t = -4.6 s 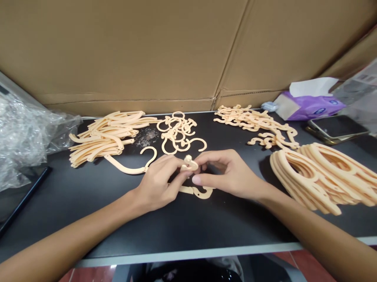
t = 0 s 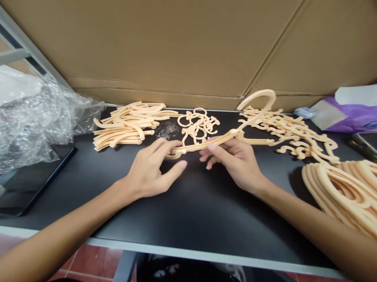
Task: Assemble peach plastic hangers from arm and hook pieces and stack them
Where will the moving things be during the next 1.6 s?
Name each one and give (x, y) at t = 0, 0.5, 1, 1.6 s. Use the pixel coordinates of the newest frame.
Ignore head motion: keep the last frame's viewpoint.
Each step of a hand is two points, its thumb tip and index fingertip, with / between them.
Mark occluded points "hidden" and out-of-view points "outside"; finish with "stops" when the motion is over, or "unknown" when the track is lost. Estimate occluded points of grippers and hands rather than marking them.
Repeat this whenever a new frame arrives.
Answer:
partly assembled peach hanger: (239, 132) (241, 133) (252, 145) (251, 147)
small curved peach clip piece: (174, 154) (178, 153) (183, 158) (183, 160)
left hand: (183, 163)/(182, 146) (177, 154)/(180, 150) (181, 161)/(185, 155) (180, 160)/(183, 162)
right hand: (207, 146)/(204, 149) (211, 145)/(209, 146) (203, 158)/(199, 154) (205, 159)/(200, 156)

